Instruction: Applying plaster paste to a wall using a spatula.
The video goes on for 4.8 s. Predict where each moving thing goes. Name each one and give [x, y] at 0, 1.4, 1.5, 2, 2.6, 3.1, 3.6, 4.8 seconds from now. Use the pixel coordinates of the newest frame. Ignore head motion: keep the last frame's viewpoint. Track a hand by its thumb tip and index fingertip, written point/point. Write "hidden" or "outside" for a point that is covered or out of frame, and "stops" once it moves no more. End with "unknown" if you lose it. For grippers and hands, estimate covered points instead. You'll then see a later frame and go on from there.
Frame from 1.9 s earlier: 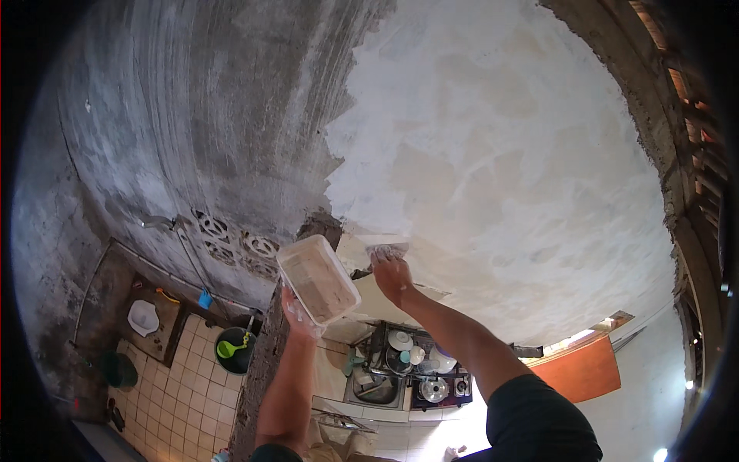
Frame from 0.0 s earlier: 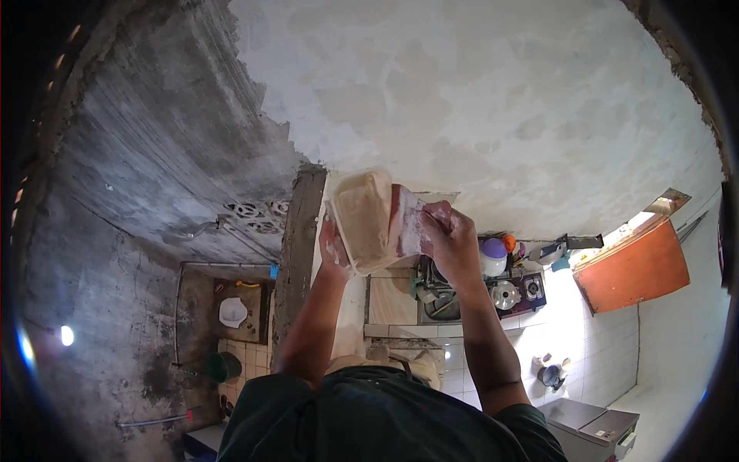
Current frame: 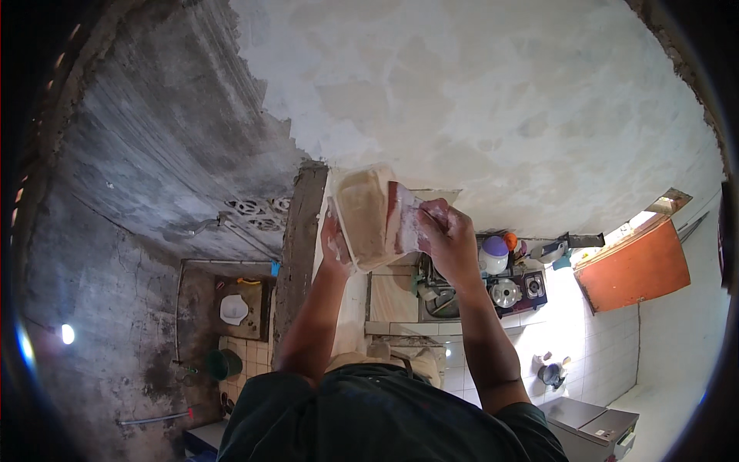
rectangular plastic plaster tub: [365, 218] [320, 234] [313, 232] [306, 207] [265, 155] [280, 161] [250, 148] [246, 173]
red plaster-covered spatula: [405, 219] [331, 233] [329, 229] [319, 163] [280, 130] [296, 71] [232, 20] outside
left hand: [328, 215]/[352, 197] [299, 226]/[318, 211] [293, 229]/[310, 212] [285, 219]/[297, 199] [239, 161]/[262, 137] [243, 170]/[266, 145] [215, 164]/[235, 134] [213, 188]/[234, 162]
right hand: [422, 218]/[419, 216] [339, 219]/[337, 221] [341, 216]/[339, 216] [333, 162]/[332, 157] [287, 131]/[289, 126] [307, 74]/[308, 69] [256, 14]/[235, 15] outside

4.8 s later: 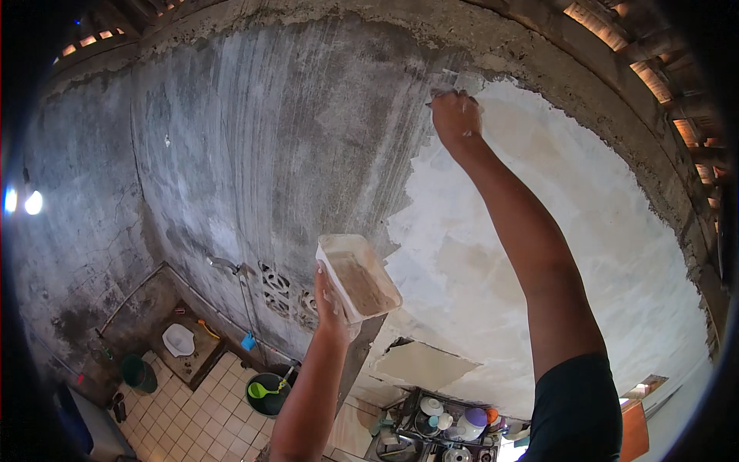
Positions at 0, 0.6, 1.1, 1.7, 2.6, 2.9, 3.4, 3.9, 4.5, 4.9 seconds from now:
rectangular plastic plaster tub: [359, 277] [348, 304] [335, 319] [358, 293] [348, 309] [342, 316] [333, 342] [331, 351] stops
red plaster-covered spatula: [449, 96] [416, 180] [393, 239] [455, 111] [457, 92] [431, 127] [398, 225] [400, 216] [388, 226] [394, 215]
left hand: [318, 267]/[346, 256] [312, 299]/[331, 284] [299, 316]/[318, 302] [317, 289]/[338, 274] [307, 307]/[328, 290] [303, 315]/[322, 300] [298, 344]/[313, 328] [294, 352]/[311, 337] stops
right hand: [442, 107]/[444, 108] [408, 196]/[412, 192] [391, 248]/[393, 247] [440, 117]/[444, 106] [445, 104]/[445, 101] [424, 136]/[423, 136] [385, 233]/[389, 227] [391, 232]/[391, 215] [383, 237]/[386, 219] [386, 226]/[390, 215]

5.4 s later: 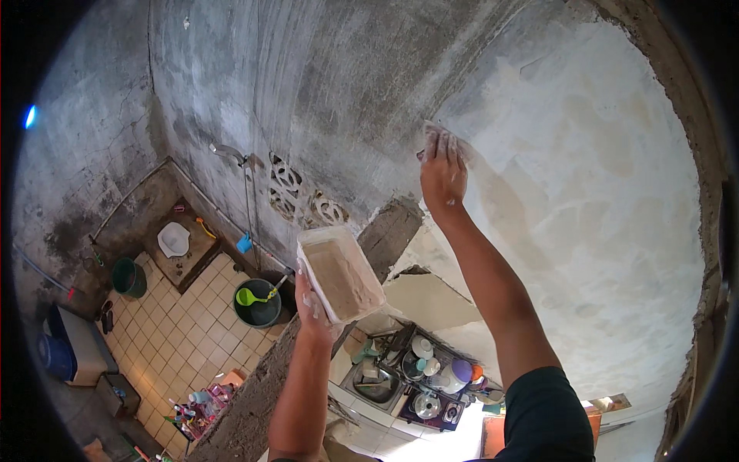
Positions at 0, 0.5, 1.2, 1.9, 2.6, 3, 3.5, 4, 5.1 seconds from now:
rectangular plastic plaster tub: [341, 274] [333, 279] [366, 284] [515, 328] [529, 342] [525, 349] [519, 366] [507, 370] [481, 222]
red plaster-covered spatula: [445, 142] [430, 159] [429, 224] [554, 357] [546, 343] [568, 356] [556, 366] [543, 377] [601, 63]
left hand: [298, 270]/[322, 256] [291, 274]/[314, 261] [316, 281]/[335, 261] [481, 319]/[509, 291] [519, 336]/[525, 295] [514, 361]/[512, 309] [524, 353]/[516, 322] [515, 347]/[511, 333] [426, 201]/[466, 187]
right hand: [417, 162]/[430, 141] [412, 173]/[423, 153] [434, 226]/[437, 220] [540, 360]/[552, 343] [545, 362]/[547, 348] [572, 373]/[569, 363] [569, 369]/[566, 364] [547, 378]/[539, 371] [599, 69]/[599, 56]

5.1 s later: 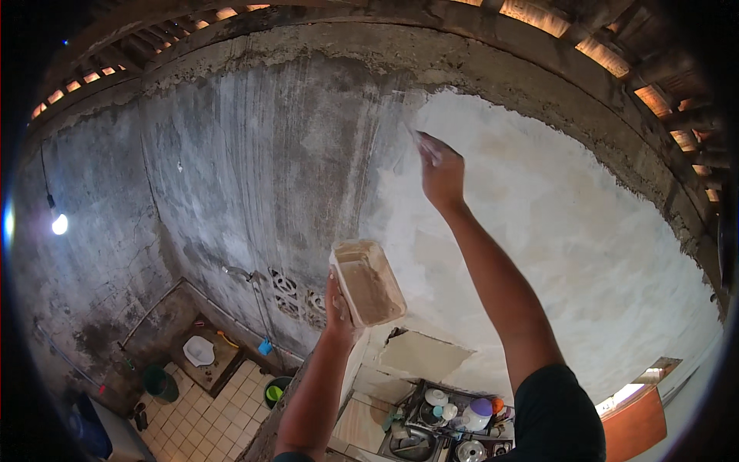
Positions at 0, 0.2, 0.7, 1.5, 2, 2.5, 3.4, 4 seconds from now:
rectangular plastic plaster tub: [368, 282] [356, 288] [353, 294] [333, 290] [327, 294] [328, 293] [323, 294] [319, 296]
red plaster-covered spatula: [424, 144] [402, 111] [407, 123] [402, 114] [390, 151] [400, 126] [420, 97] [406, 102]
left hand: [331, 280]/[357, 266] [321, 285]/[345, 268] [314, 291]/[335, 277] [297, 280]/[320, 269] [292, 287]/[311, 277] [293, 287]/[310, 277] [289, 289]/[308, 279] [281, 290]/[300, 278]
right hand: [422, 152]/[422, 140] [397, 129]/[394, 113] [391, 134]/[397, 123] [392, 125]/[395, 113] [375, 158]/[378, 152] [386, 135]/[391, 123] [408, 113]/[412, 103] [390, 119]/[394, 107]

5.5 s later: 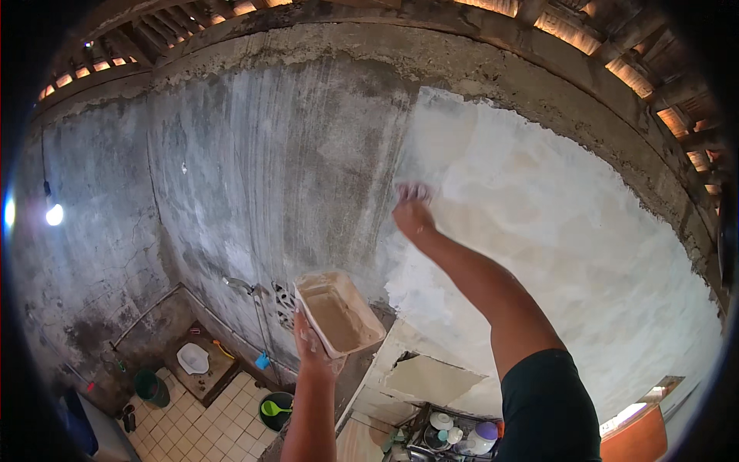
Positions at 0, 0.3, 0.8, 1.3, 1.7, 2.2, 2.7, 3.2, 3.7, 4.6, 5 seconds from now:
rectangular plastic plaster tub: [339, 313] [333, 317] [331, 319] [347, 316] [336, 319] [338, 319] [325, 325] [342, 320] [348, 319] [390, 359] [435, 372]
red plaster-covered spatula: [412, 193] [442, 111] [423, 189] [419, 198] [445, 139] [414, 175] [403, 197] [440, 114] [451, 125] [467, 335] [469, 377]
left hand: [300, 311]/[316, 299] [293, 314]/[314, 299] [292, 315]/[312, 301] [309, 310]/[328, 296] [296, 315]/[321, 303] [299, 314]/[321, 301] [287, 323]/[310, 308] [300, 316]/[321, 303] [308, 316]/[330, 302] [348, 348]/[373, 333] [404, 359]/[419, 345]
right hand: [404, 204]/[405, 185] [431, 126]/[435, 114] [414, 199]/[416, 187] [416, 213]/[416, 193] [434, 154]/[442, 138] [405, 188]/[408, 170] [396, 210]/[400, 189] [423, 131]/[430, 110] [431, 142]/[437, 123] [488, 339]/[476, 334] [487, 372]/[482, 369]

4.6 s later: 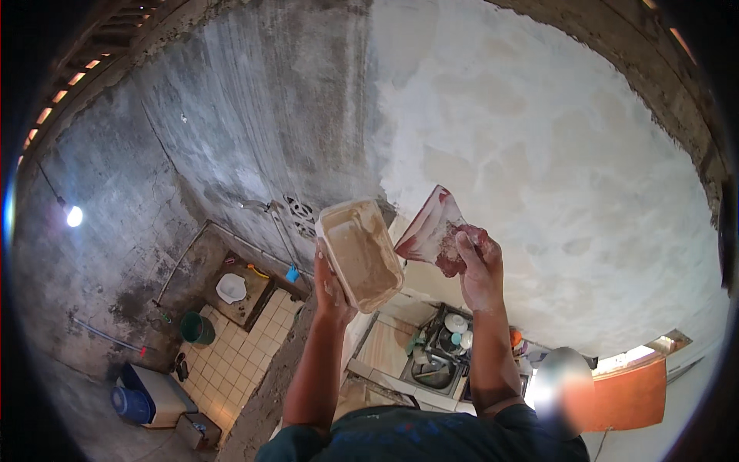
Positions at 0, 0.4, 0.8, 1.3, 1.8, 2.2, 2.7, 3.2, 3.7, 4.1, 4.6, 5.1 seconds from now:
rectangular plastic plaster tub: [360, 254] [406, 268] [426, 272] [422, 275] [387, 270] [373, 261] [360, 260] [341, 243] [340, 240] [336, 245] stops
red plaster-covered spatula: [436, 231] [441, 277] [442, 280] [441, 282] [425, 245] [409, 262] [429, 162] [398, 68] [393, 49] [385, 125] [396, 115] [387, 66]
left hand: [317, 244]/[347, 229] [367, 254]/[391, 240] [403, 246]/[420, 238] [397, 250]/[424, 248] [355, 256]/[383, 246] [353, 245]/[367, 248] [325, 254]/[352, 238] [304, 240]/[329, 227] [303, 238]/[329, 222] [301, 242]/[323, 229] stops
right hand: [458, 237]/[449, 231] [459, 273]/[456, 270] [456, 274]/[452, 276] [451, 268]/[445, 265] [447, 244]/[445, 237] [417, 274]/[417, 264] [439, 167]/[441, 159] [381, 93]/[379, 73] [375, 68]/[382, 48] [377, 127]/[378, 112] [383, 127]/[385, 108] [379, 83]/[380, 63]

